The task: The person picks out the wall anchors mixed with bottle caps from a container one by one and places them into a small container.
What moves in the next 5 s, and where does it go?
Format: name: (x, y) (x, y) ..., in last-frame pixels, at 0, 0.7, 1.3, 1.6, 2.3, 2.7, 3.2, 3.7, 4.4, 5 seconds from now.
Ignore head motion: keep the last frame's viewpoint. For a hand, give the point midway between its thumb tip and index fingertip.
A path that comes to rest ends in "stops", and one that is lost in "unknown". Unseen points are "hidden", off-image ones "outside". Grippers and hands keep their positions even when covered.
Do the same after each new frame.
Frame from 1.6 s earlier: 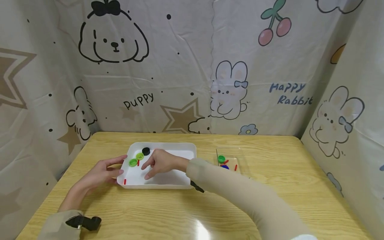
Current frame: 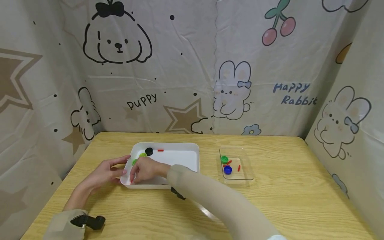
red wall anchor: (131, 182) (134, 182) (151, 167) (180, 157) (233, 155) (234, 159) (227, 167) stops
right hand: (134, 180) (138, 180) (157, 165) (184, 155) (235, 155) (237, 158) (234, 156) (212, 152) (171, 169) (156, 181)

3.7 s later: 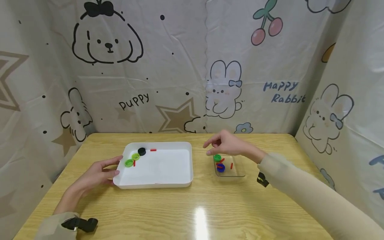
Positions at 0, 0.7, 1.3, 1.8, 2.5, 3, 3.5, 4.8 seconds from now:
right hand: (205, 151) (164, 168) (150, 180) (149, 180) (154, 179) (151, 177) (137, 180) (157, 175)

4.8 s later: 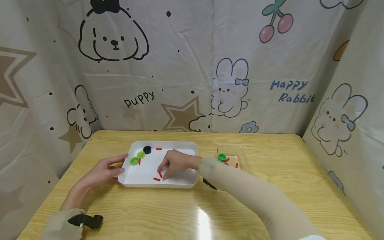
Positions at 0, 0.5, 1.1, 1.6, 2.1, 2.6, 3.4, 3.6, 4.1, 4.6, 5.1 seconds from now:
red wall anchor: (160, 175) (160, 175) (160, 176) (160, 170) (190, 156) (228, 151) (233, 159) (230, 166) stops
right hand: (161, 174) (161, 175) (160, 176) (162, 170) (189, 157) (226, 152) (231, 158) (229, 157) (206, 158) (175, 167) (162, 173)

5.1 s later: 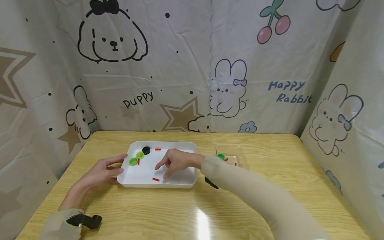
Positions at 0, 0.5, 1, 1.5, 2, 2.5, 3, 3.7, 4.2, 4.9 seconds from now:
red wall anchor: (156, 179) (156, 179) (156, 179) (156, 180) (157, 177) (172, 164) (210, 151) (231, 156) stops
right hand: (161, 173) (157, 177) (157, 178) (157, 179) (158, 177) (173, 164) (209, 153) (229, 156) (226, 151) (199, 147)

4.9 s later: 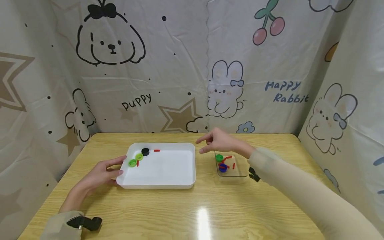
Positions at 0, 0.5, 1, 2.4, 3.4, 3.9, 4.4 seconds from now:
black bottle cap: (145, 152) (145, 152) (145, 152) (148, 154) (155, 152) (205, 142) (230, 154)
right hand: (197, 148) (165, 149) (150, 151) (149, 154) (156, 151) (204, 143) (228, 153)

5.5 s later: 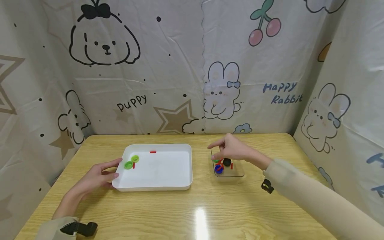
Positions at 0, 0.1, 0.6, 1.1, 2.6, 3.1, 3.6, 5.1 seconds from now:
lime green bottle cap: (135, 159) (135, 159) (135, 159) (135, 159) (137, 158) (150, 150) (198, 145) (231, 171)
right hand: (208, 153) (201, 153) (169, 153) (150, 153) (138, 157) (151, 150) (196, 146) (202, 154)

